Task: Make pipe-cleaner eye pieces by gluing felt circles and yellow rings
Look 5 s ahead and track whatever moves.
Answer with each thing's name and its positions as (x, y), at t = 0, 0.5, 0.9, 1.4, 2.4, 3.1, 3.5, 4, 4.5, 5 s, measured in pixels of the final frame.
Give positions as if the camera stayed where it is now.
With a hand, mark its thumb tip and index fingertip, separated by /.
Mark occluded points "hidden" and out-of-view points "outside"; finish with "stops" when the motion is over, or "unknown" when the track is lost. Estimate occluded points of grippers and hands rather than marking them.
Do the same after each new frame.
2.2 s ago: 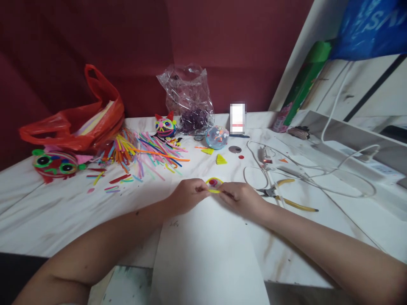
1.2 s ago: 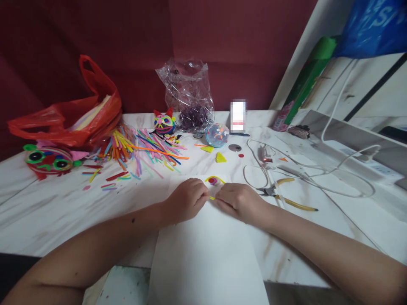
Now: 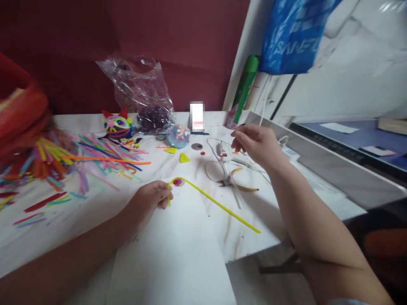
yellow-handled cutting pliers: (234, 181) (240, 169) (244, 159) (188, 190) (189, 192) (189, 195) (190, 194) (188, 190) (196, 186) (194, 199)
short yellow pipe cleaner piece: (169, 198) (171, 198) (168, 201) (165, 199) (168, 200) (163, 206) (164, 204) (164, 205) (178, 194) (184, 204)
left hand: (173, 192)/(170, 195) (175, 191)/(171, 193) (172, 189)/(171, 191) (169, 190)/(170, 194) (171, 194)/(172, 198) (170, 198)/(170, 201) (170, 196)/(170, 200) (170, 194)/(169, 197) (173, 190)/(168, 191) (177, 206)/(177, 212)

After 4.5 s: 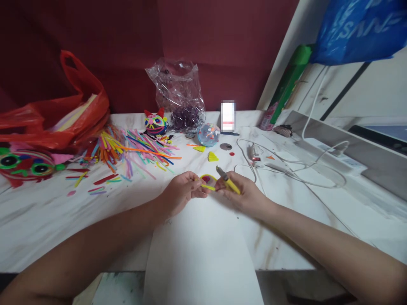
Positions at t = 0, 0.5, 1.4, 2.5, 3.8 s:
yellow-handled cutting pliers: (229, 181) (226, 193) (223, 190) (224, 192) hidden
short yellow pipe cleaner piece: (208, 187) (213, 198) (203, 187) (203, 187) (198, 183)
left hand: (205, 182)/(198, 183) (206, 198)/(205, 204) (203, 188)/(202, 189) (205, 191)/(204, 193) (194, 185)/(199, 185)
right hand: (220, 191)/(221, 188) (222, 199)/(222, 195) (226, 195)/(222, 189) (229, 194)/(228, 193) (258, 178)/(254, 180)

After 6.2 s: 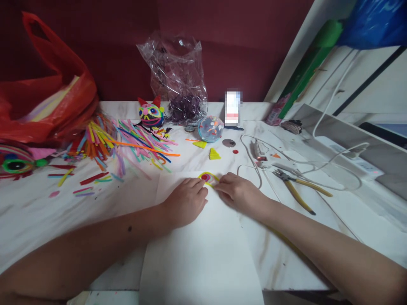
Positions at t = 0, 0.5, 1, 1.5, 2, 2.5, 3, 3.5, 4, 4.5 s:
long yellow pipe cleaner: (214, 177) (215, 177) (270, 228) (212, 174) stops
short yellow pipe cleaner piece: (209, 185) (208, 184) (209, 184) (209, 187) (209, 195) (209, 192) (210, 197) (206, 193) (205, 181) (206, 182)
left hand: (205, 201)/(205, 196) (206, 201)/(207, 195) (205, 200)/(207, 195) (205, 186)/(206, 188) (201, 194)/(199, 203) (203, 191)/(202, 199) (209, 194)/(204, 203) (207, 193)/(203, 201) (187, 180)/(194, 182) (194, 194)/(198, 195)
right hand: (219, 188)/(218, 193) (219, 191)/(220, 194) (220, 186)/(222, 191) (214, 189)/(215, 192) (215, 195)/(217, 201) (221, 188)/(217, 188) (215, 196)/(213, 203) (215, 196)/(212, 194) (216, 184)/(213, 190) (211, 185)/(205, 186)

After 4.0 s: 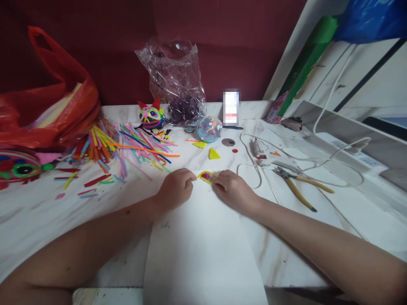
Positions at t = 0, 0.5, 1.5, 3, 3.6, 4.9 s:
long yellow pipe cleaner: (211, 174) (211, 173) (210, 173) (235, 227) (242, 221) (217, 226)
left hand: (186, 180)/(194, 182) (193, 193)/(198, 195) (195, 194)/(203, 195) (199, 195)/(208, 192) stops
right hand: (216, 184)/(213, 189) (211, 184)/(205, 185) (215, 182)/(208, 183) (225, 185)/(218, 186) (225, 182)/(218, 185) (217, 180)/(214, 184)

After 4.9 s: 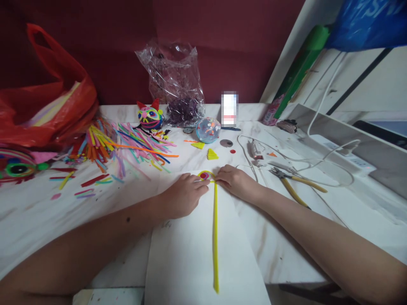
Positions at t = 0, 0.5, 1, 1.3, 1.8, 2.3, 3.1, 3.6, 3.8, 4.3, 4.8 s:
left hand: (198, 195)/(205, 192) (199, 195)/(206, 192) (198, 195)/(206, 192) (198, 195)/(205, 193) (199, 195)/(206, 193) (198, 196)/(204, 194) (201, 200)/(206, 196) (201, 200)/(204, 200) (201, 199)/(203, 199) (202, 200)/(203, 199) (205, 202)/(205, 198)

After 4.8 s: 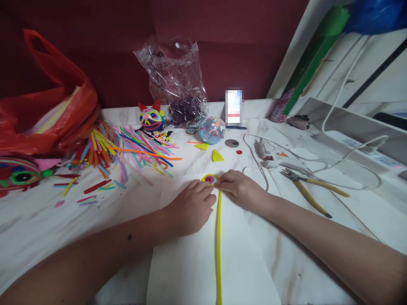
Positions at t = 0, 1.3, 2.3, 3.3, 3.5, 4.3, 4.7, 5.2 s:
long yellow pipe cleaner: (219, 236) (240, 238) (223, 238) (221, 236) (218, 235) stops
left hand: (211, 208)/(211, 203) (211, 209)/(212, 201) (212, 210)/(212, 201) (214, 213)/(220, 201) stops
right hand: (220, 187)/(213, 189) (224, 184)/(221, 189) (224, 189)/(221, 195) (223, 189)/(220, 193) (227, 184)/(220, 186) (227, 184)/(222, 189) stops

